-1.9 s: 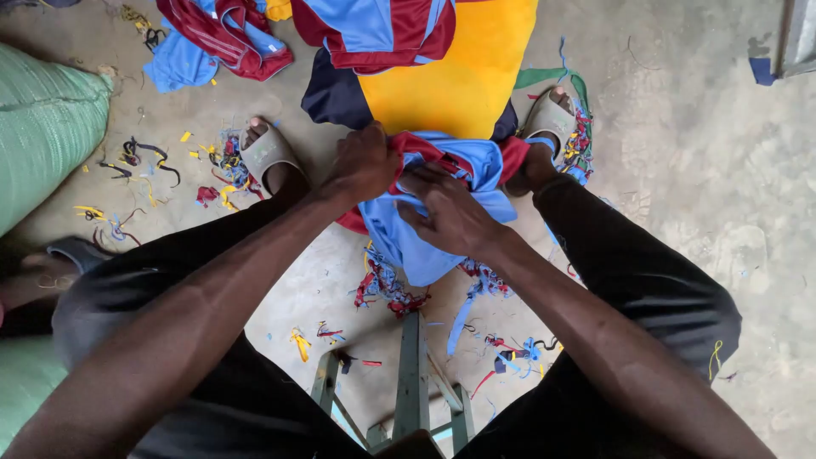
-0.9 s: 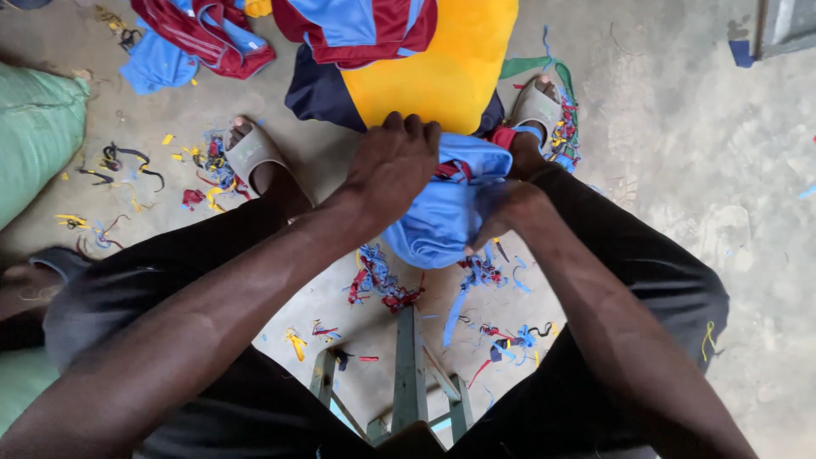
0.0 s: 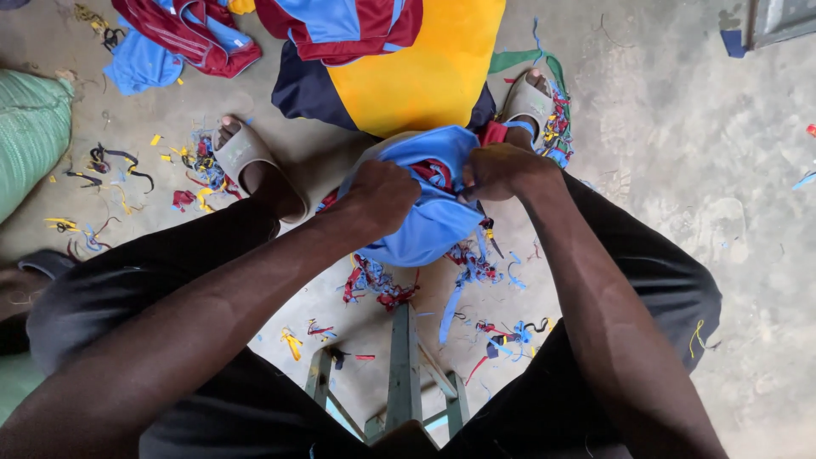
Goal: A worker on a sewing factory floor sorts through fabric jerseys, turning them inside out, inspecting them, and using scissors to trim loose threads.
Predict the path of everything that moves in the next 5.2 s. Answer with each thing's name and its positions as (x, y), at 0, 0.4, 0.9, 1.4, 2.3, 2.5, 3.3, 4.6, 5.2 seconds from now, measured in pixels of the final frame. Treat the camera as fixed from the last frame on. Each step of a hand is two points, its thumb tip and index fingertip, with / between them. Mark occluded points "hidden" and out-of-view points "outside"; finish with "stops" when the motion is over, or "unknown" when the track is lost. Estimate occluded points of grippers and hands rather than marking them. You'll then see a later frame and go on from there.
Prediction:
light blue jersey stuffed as a sack: (427, 201) (426, 199) (421, 171) (414, 191) (439, 202) (439, 202) (381, 236) (399, 199) (432, 208)
blue and maroon jersey: (342, 28) (342, 28) (342, 28) (342, 28) (478, 73) (491, 60) (468, 202) (425, 158) hidden
left hand: (400, 200)/(403, 201) (401, 199)/(403, 196) (407, 222)/(399, 197) (418, 227)/(422, 220) (531, 22)/outside (516, 93)/outside (422, 149)/(392, 135) (442, 118)/(429, 128) (469, 143)/(458, 142)
right hand: (463, 197)/(468, 190) (439, 187)/(461, 169) (400, 233)/(409, 190) (434, 221)/(432, 202) (440, 71)/outside outside (477, 242)/(467, 174) (387, 201)/(388, 174) (428, 172)/(444, 160)

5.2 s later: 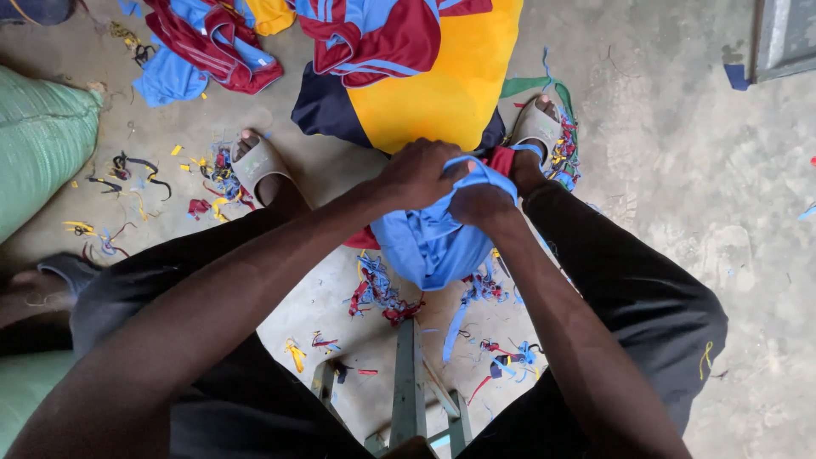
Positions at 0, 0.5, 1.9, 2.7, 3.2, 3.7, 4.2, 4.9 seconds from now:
light blue jersey stuffed as a sack: (436, 227) (429, 214) (454, 240) (420, 249) (442, 248) (434, 239) stops
blue and maroon jersey: (372, 38) (376, 36) (516, 90) (535, 371) (409, 310) (419, 278) (410, 295) (417, 283)
left hand: (474, 166)/(463, 165) (364, 102)/(368, 64) (514, 84)/(439, 119) (381, 274)/(387, 282) (399, 299)/(409, 303) (418, 317)/(407, 327) (374, 280)/(367, 275) (398, 284)/(403, 293)
right hand: (434, 192)/(449, 181) (424, 234)/(427, 227) (483, 141)/(512, 54) (471, 256)/(538, 227) (405, 304)/(421, 298) (394, 271)/(404, 273) (414, 280)/(426, 253) (403, 281)/(400, 275)

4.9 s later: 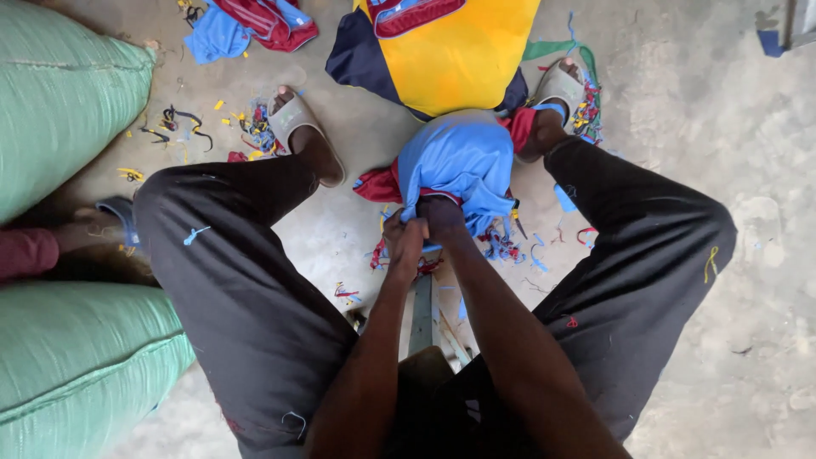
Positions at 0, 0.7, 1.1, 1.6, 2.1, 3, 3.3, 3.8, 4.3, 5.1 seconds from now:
light blue jersey stuffed as a sack: (456, 172) (460, 172) (461, 173) (458, 177) (475, 168) (464, 190) (464, 190) (464, 190) (460, 186) (468, 158)
blue and maroon jersey: (411, 13) (411, 13) (411, 13) (411, 13) (411, 13) outside (563, 72) (570, 101) (534, 187) (479, 150)
left hand: (418, 213)/(423, 225) (435, 237)/(428, 247) (428, 239)/(427, 251) (400, 206)/(386, 197) (399, 182)/(401, 192) outside (535, 105)/(501, 3) (527, 132)/(554, 94) (459, 170)/(450, 164) (444, 160)/(430, 168)
right hand: (423, 219)/(421, 214) (440, 206)/(438, 203) (420, 227)/(423, 227) (505, 179)/(512, 183) (563, 90)/(565, 80) (517, 29)/outside (597, 18)/outside (571, 117)/(616, 43) (551, 224)/(540, 190) (467, 125)/(482, 112)

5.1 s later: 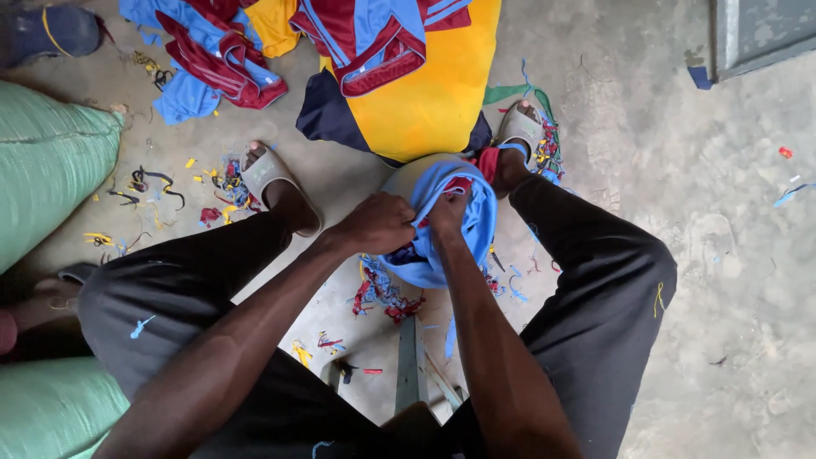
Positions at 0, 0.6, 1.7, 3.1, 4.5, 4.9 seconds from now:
light blue jersey stuffed as a sack: (437, 223) (436, 220) (431, 227) (453, 242) (437, 232) (439, 216)
blue and maroon jersey: (449, 204) (434, 213) hidden hidden hidden hidden
blue and maroon jersey: (363, 42) (363, 42) (363, 42) (487, 123) (407, 242) (410, 243)
left hand: (415, 225)/(402, 232) (409, 220)/(390, 224) (420, 234)/(421, 227) (470, 187)/(444, 74) (447, 254)/(472, 227) (465, 262)/(453, 258)
right hand: (435, 184)/(448, 171) (402, 216)/(400, 200) (473, 274)/(478, 265) (507, 77)/(537, 109) (479, 265)/(494, 276) (427, 258)/(446, 246)

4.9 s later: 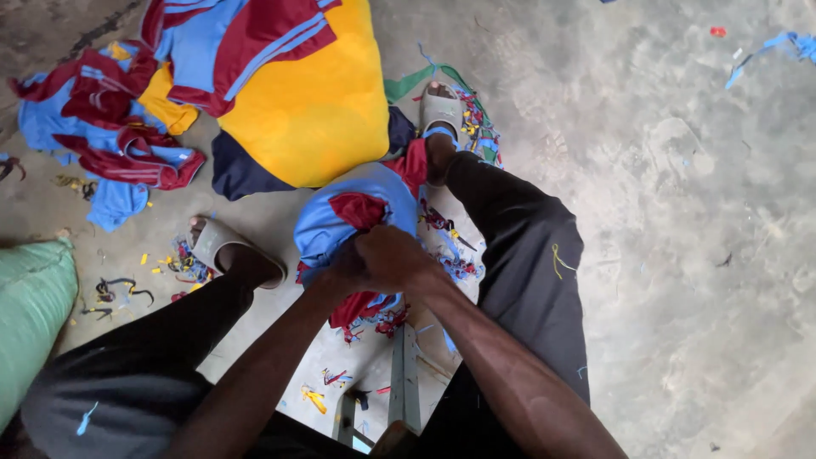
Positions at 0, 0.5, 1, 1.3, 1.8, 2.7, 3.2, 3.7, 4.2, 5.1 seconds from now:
light blue jersey stuffed as a sack: (360, 229) (377, 208) (359, 216) (363, 213) (367, 212) (360, 225) (354, 219) (348, 251) (348, 251) (331, 248)
blue and maroon jersey: (236, 45) (236, 45) (236, 45) (236, 45) (236, 45) (236, 45) (235, 48) (189, 58) (316, 170) (351, 207)
left hand: (398, 265)/(387, 265) (424, 248)/(424, 232) (353, 265)/(361, 233) (376, 225)/(379, 220) (377, 225)/(374, 239) (267, 133)/(236, 101) (253, 135)/(229, 99) (308, 159)/(314, 149) (318, 194)/(302, 201) (328, 256)/(317, 266)
right hand: (346, 280)/(368, 259) (376, 259)/(375, 250) (384, 256)/(379, 234) (366, 252)/(366, 242) (367, 245)/(367, 250) (364, 235)/(360, 225) (348, 235)/(347, 230) (332, 202)/(317, 128) (391, 96)/(415, 56) (415, 182)/(402, 158)

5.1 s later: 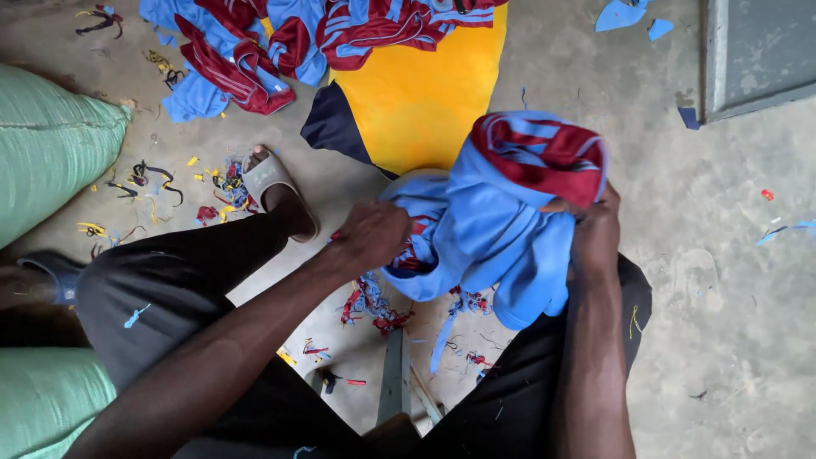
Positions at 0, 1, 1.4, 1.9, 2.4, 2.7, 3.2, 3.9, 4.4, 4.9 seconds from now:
light blue jersey stuffed as a sack: (418, 229) (424, 233) (424, 236) (426, 240) (432, 244) (436, 247) (436, 240) (471, 192) (478, 221) (472, 251)
blue and maroon jersey: (523, 204) (432, 288) (438, 280) (441, 268) (407, 288) (423, 270) hidden hidden hidden hidden
blue and maroon jersey: (383, 28) (383, 28) (383, 28) (383, 28) (383, 28) (383, 28) (383, 28) (399, 46) (410, 59) (482, 67)
left hand: (409, 235)/(394, 239) (370, 240)/(380, 245) (369, 255)/(373, 276) (380, 269)/(373, 271) (397, 300)/(407, 318) (413, 318)/(406, 336) (441, 284)/(441, 268) (389, 74)/(390, 65) (399, 157)/(402, 124) (425, 147)/(441, 134)
right hand: (548, 208)/(545, 184) (383, 276)/(386, 267) (364, 257)/(371, 234) (423, 293)/(436, 258) (400, 267)/(418, 247) (423, 277)/(440, 249) (444, 277)/(456, 242) (424, 210)/(421, 182) (427, 212)/(419, 188) (454, 181)/(472, 103)

